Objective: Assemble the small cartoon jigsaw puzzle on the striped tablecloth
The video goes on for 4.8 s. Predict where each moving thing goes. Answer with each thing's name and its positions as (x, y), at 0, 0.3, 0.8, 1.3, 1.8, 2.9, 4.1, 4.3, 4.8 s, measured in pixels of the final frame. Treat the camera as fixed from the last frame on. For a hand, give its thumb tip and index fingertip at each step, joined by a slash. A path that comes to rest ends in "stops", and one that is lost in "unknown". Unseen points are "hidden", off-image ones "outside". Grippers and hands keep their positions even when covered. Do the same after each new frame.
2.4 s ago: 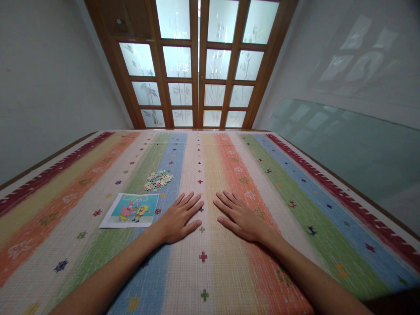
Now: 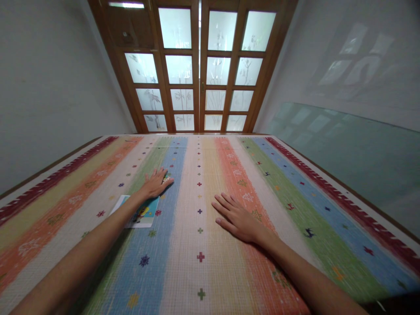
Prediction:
pile of jigsaw pieces: (163, 180) (166, 179) (175, 179) (183, 184) (183, 182) (189, 180) (194, 191) (196, 194) (196, 199)
left hand: (172, 179)/(166, 171) (173, 180)/(170, 172) (183, 178)/(179, 171) (183, 174)/(178, 168) (184, 176)/(174, 172) (194, 180)/(191, 169) (196, 187)/(188, 177) (199, 192)/(197, 182) (202, 184)/(202, 183)

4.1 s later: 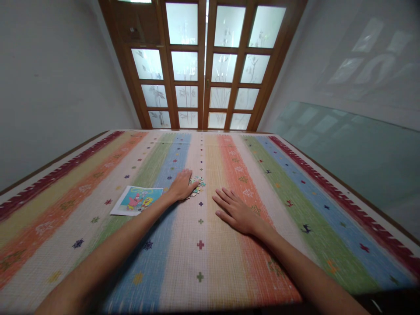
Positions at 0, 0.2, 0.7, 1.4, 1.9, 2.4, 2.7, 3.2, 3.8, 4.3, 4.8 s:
pile of jigsaw pieces: (196, 186) (198, 188) (197, 193) (196, 192) (198, 192) (198, 190) (203, 190) (210, 202) (218, 225) (209, 225) (209, 225)
left hand: (198, 181)/(191, 172) (200, 186)/(200, 177) (204, 179)/(204, 178) (195, 179)/(199, 180) (199, 187)/(197, 184) (204, 192)/(195, 177) (209, 193)/(204, 179) (213, 208)/(214, 194) (224, 237)/(225, 212) (197, 198)/(201, 199) (199, 226)/(202, 223)

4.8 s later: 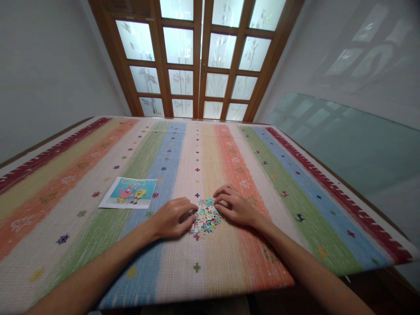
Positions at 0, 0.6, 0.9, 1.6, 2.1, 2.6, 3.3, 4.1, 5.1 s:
teal jigsaw piece: hidden hidden (190, 226) (180, 186) (179, 182) (178, 179) (177, 175) stops
left hand: (195, 218)/(198, 214) (189, 230)/(186, 230) (191, 228)/(186, 230) (177, 187)/(174, 193) (177, 191)/(180, 189) (181, 190)/(184, 186) (195, 225)/(201, 228) (198, 222)/(208, 224) (188, 199)/(190, 204)

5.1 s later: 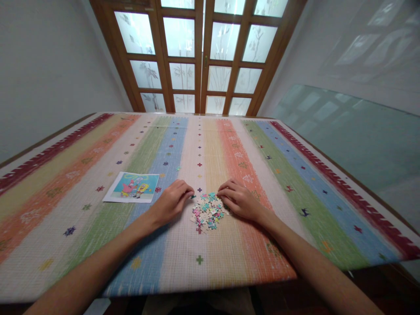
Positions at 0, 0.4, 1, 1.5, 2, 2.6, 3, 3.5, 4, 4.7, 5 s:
teal jigsaw piece: (179, 169) (179, 169) (177, 168) (175, 161) (174, 160) (174, 160) (174, 160) hidden hidden hidden hidden
light blue jigsaw piece: (194, 196) (176, 182) hidden hidden (173, 167) stops
left hand: (191, 193)/(192, 198) (172, 178)/(175, 179) (176, 173)/(176, 167) (173, 165)/(173, 163) (172, 166)/(175, 166) (196, 226)/(196, 222) (195, 219)/(195, 222) (178, 165)/(176, 170) (180, 158)/(177, 161) (179, 163)/(179, 163) (171, 163)/(181, 163)

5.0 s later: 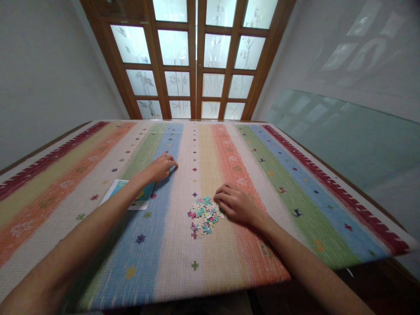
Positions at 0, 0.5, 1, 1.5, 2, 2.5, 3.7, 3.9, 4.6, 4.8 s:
pale green jigsaw piece: hidden hidden hidden hidden hidden (186, 189) (174, 174) stops
left hand: (167, 169)/(177, 169) (164, 170)/(175, 169) (162, 169)/(175, 167) (187, 194)/(190, 197) (195, 209)/(195, 211) (185, 187)/(182, 192) (173, 181)/(174, 182) stops

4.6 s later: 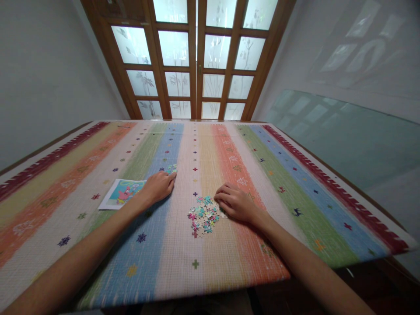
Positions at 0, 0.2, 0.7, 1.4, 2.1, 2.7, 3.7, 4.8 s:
turquoise jigsaw piece: hidden hidden hidden (206, 198) (181, 165) stops
left hand: (173, 180)/(174, 179) (173, 181)/(174, 180) (181, 183)/(184, 179) (206, 200)/(205, 200) (182, 167)/(182, 168) (175, 163)/(179, 165) (200, 204)/(202, 205) (202, 201)/(201, 205)

